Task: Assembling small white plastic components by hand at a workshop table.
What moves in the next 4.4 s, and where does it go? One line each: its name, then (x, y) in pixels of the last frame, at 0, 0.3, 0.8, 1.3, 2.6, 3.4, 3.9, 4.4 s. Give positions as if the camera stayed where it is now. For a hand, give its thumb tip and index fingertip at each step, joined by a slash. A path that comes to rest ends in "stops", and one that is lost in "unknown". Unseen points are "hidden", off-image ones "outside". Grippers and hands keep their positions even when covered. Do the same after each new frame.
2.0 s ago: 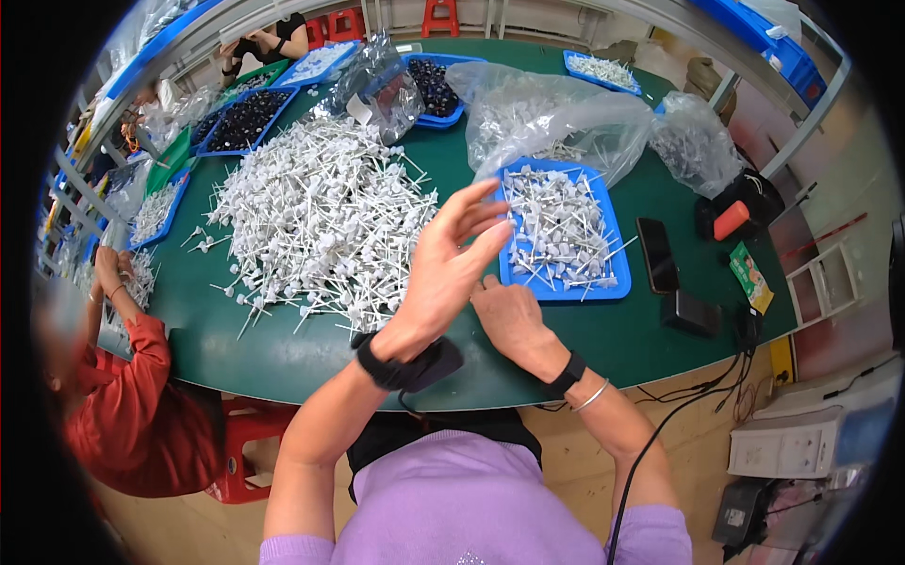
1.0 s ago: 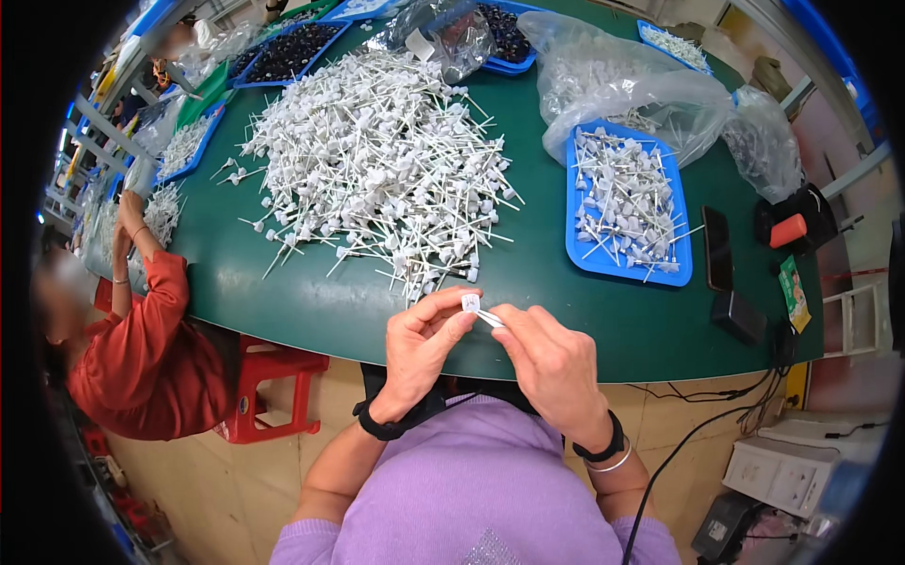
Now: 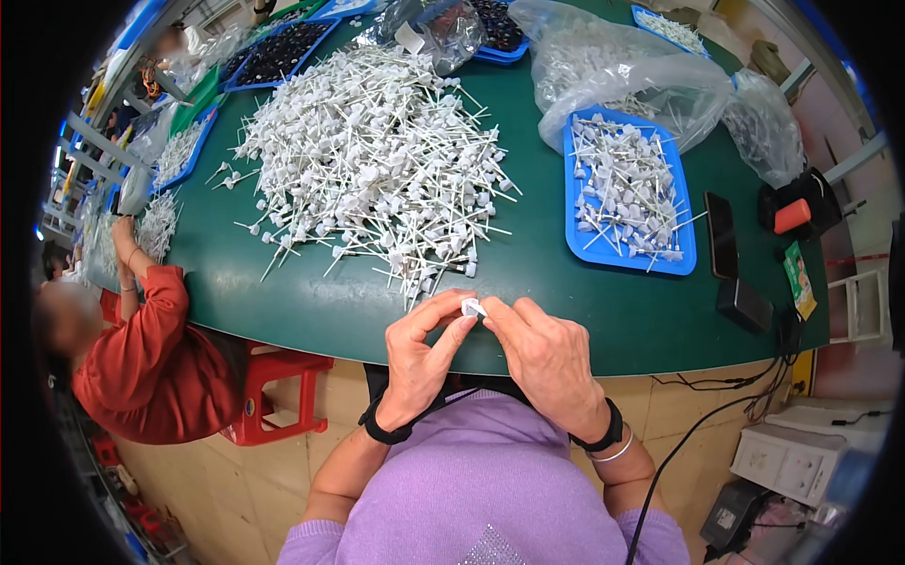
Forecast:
white-tipped tweezers: (482, 311) (480, 312) (485, 314) (482, 311) (487, 299) (487, 305) (491, 312) (507, 307)
left hand: (469, 320)/(469, 298) (468, 319)/(467, 299) (465, 318)/(468, 293) (466, 313)/(469, 289) (472, 298)/(469, 279) (470, 303)/(471, 285) (468, 306)/(472, 288) (474, 297)/(476, 285)
right hand: (492, 324)/(490, 306) (491, 325)/(490, 307) (491, 318)/(492, 313) (488, 319)/(489, 314) (493, 314)/(499, 298) (499, 309)/(494, 301) (498, 306)/(481, 327) (516, 311)/(500, 317)

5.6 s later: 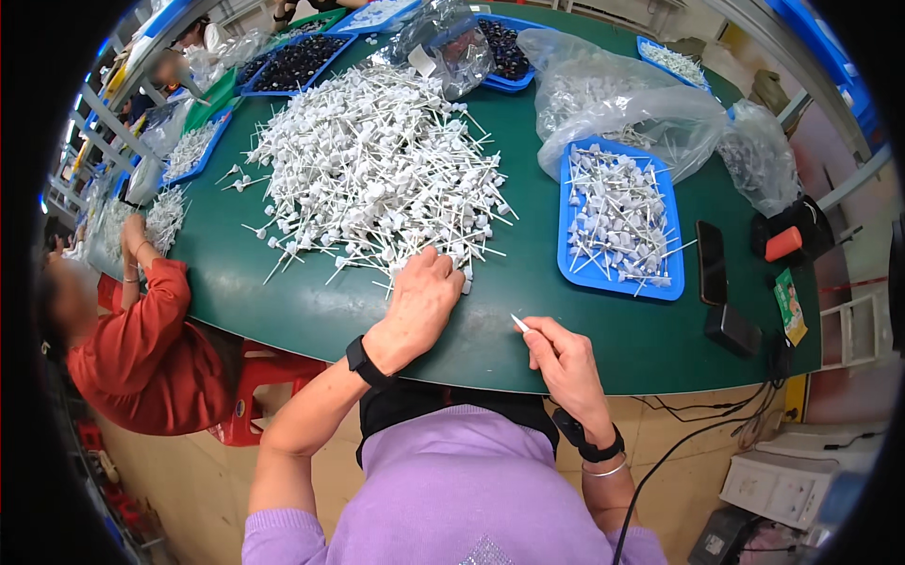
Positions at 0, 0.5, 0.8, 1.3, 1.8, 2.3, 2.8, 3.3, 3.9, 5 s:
white-tipped tweezers: (522, 325) (495, 327) (485, 336) (485, 332) (487, 330) (486, 329) (484, 329) (477, 334) (479, 331) (477, 321)
left hand: (449, 289)/(455, 283) (471, 328)/(473, 309) (472, 335)/(479, 309) (470, 336)/(474, 313) (472, 337)/(476, 315) (472, 337)/(476, 315) (466, 336)/(471, 311) (465, 334)/(470, 315) (456, 321)/(462, 310) (465, 325)/(459, 307)
right hand: (529, 332)/(522, 327) (502, 340)/(501, 319) (494, 347)/(493, 327) (495, 343)/(492, 322) (504, 348)/(492, 322) (500, 344)/(492, 322) (494, 341)/(491, 326) (486, 335)/(481, 336) (483, 341)/(479, 328) (480, 335)/(487, 321)

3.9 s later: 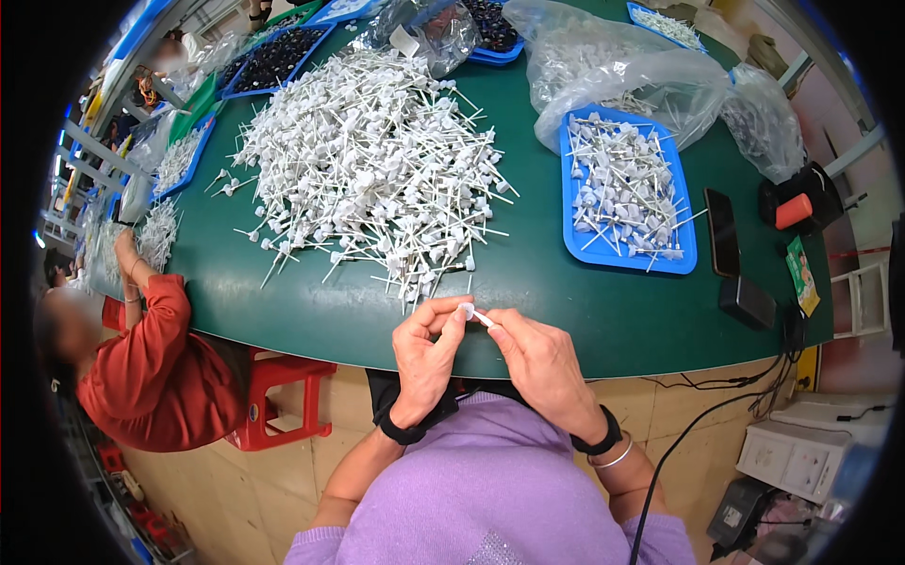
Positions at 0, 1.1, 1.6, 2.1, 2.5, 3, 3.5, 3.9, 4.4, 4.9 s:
white-tipped tweezers: (485, 321) (483, 310) (487, 314) (484, 319) (488, 315) (500, 309) (503, 309) (510, 306) (582, 301) (544, 304)
white plastic stemmed component: (467, 309) (470, 302) (469, 303) (466, 307) (463, 302) (470, 299) (475, 299) (476, 298) (574, 180) (536, 152)
left hand: (460, 311)/(466, 298) (470, 314)/(463, 295) (469, 315)/(467, 295) (466, 315)/(469, 300) (463, 306)/(465, 293) (469, 301)/(471, 291) (471, 303)/(477, 290) (471, 300)/(477, 288) (544, 223)/(547, 181) (444, 288)/(461, 276)
right hand: (490, 331)/(485, 317) (487, 324)/(493, 309) (493, 320)/(494, 308) (493, 320)/(478, 331) (497, 319)/(478, 335) (509, 320)/(509, 308) (510, 322)/(510, 310) (517, 319)/(517, 306) (585, 310)/(579, 301) (548, 315)/(548, 304)

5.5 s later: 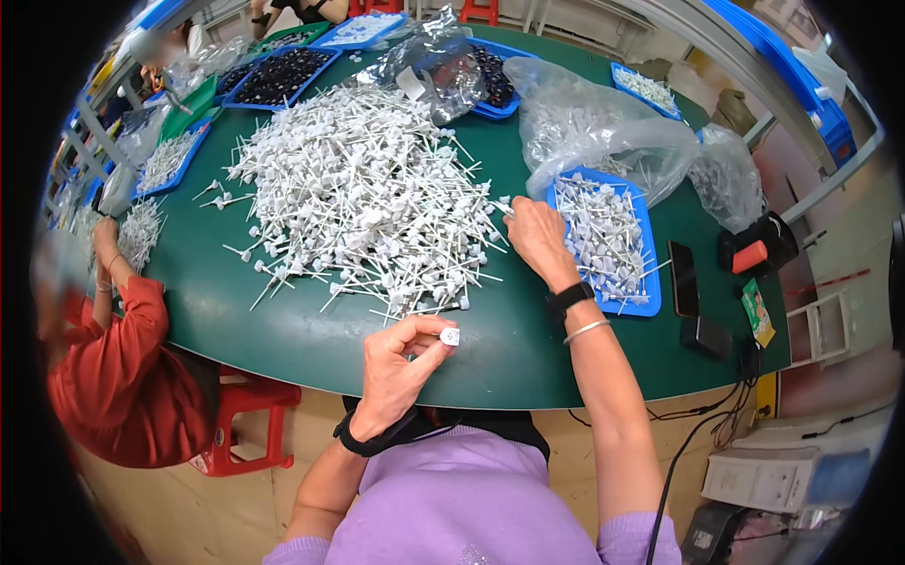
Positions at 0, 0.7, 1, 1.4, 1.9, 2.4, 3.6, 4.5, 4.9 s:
white-tipped tweezers: (505, 209) (524, 274) (469, 346) (462, 345) (461, 348) (461, 349) (459, 351) (472, 350) (472, 342)
left hand: (448, 342)/(449, 330) (446, 339)/(447, 329) (448, 345)/(447, 337) (449, 360)/(448, 339) (448, 359)/(443, 338) (453, 360)/(448, 336) (445, 353)/(446, 333) (447, 339)/(448, 323) (453, 340)/(450, 321)
right hand: (513, 217)/(520, 214) (537, 282)/(545, 271) (477, 360)/(475, 337) (477, 360)/(466, 336) (489, 373)/(471, 340) (475, 365)/(469, 341) (468, 354)/(466, 355) (480, 363)/(479, 347) (478, 357)/(477, 335)

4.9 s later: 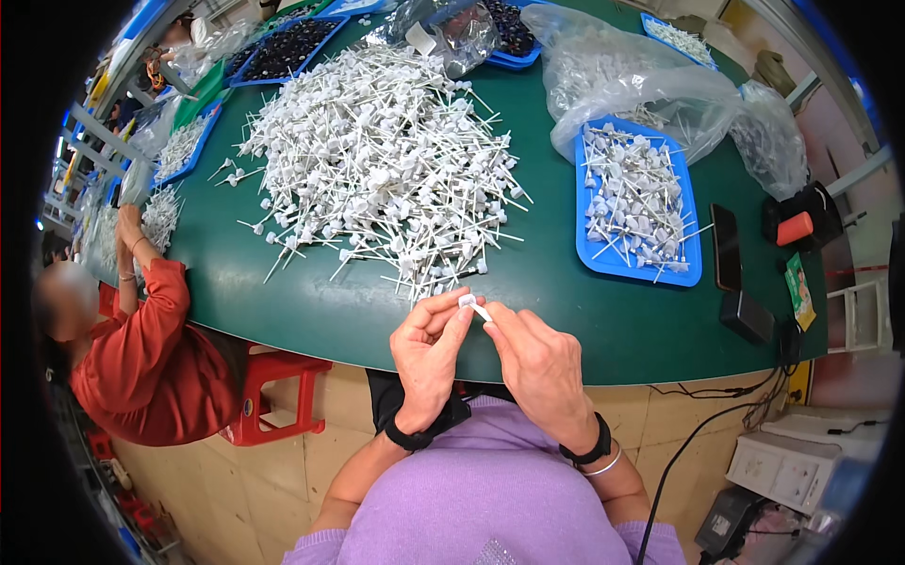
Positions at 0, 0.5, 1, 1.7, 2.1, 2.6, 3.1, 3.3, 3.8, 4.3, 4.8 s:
right hand: (491, 330)/(490, 306) (492, 324)/(493, 304) (492, 322)/(491, 307) (490, 315)/(484, 321) (496, 323)/(489, 311) (500, 326)/(492, 308) (500, 328)/(496, 312) (499, 329)/(492, 314) (502, 327)/(495, 316) (514, 332)/(509, 314) (506, 331)/(502, 312)

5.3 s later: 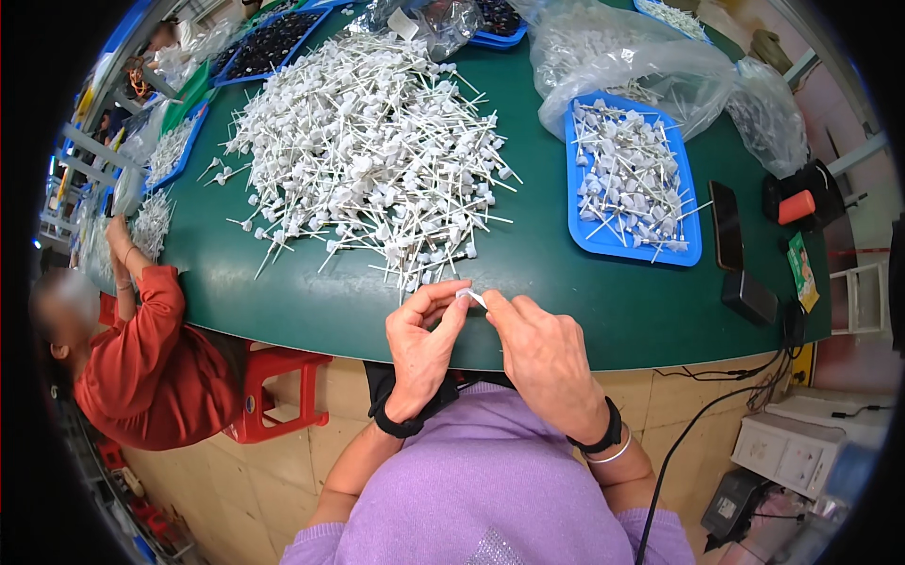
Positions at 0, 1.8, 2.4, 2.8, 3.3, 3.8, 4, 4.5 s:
white-tipped tweezers: (479, 299) (553, 292) (591, 290) (525, 329) (508, 340) (462, 326) (463, 325) (454, 326)
white plastic stemmed component: (462, 292) (515, 275) hidden hidden hidden hidden hidden hidden
white plastic stemmed component: hidden hidden hidden hidden (386, 254) (454, 318) (443, 321) (441, 317)
left hand: (464, 300)/(464, 282) (523, 269)/(526, 254) (507, 279)/(510, 267) (360, 261)/(360, 247) (388, 272)/(378, 258) (451, 334)/(445, 306) (445, 331)/(439, 308) (435, 331)/(440, 305)
right hand: (505, 327)/(496, 295) (564, 308)/(565, 287) (581, 307)/(575, 288) (526, 340)/(520, 320) (509, 351)/(504, 329) (475, 341)/(464, 315) (477, 342)/(468, 317) (467, 341)/(457, 319)

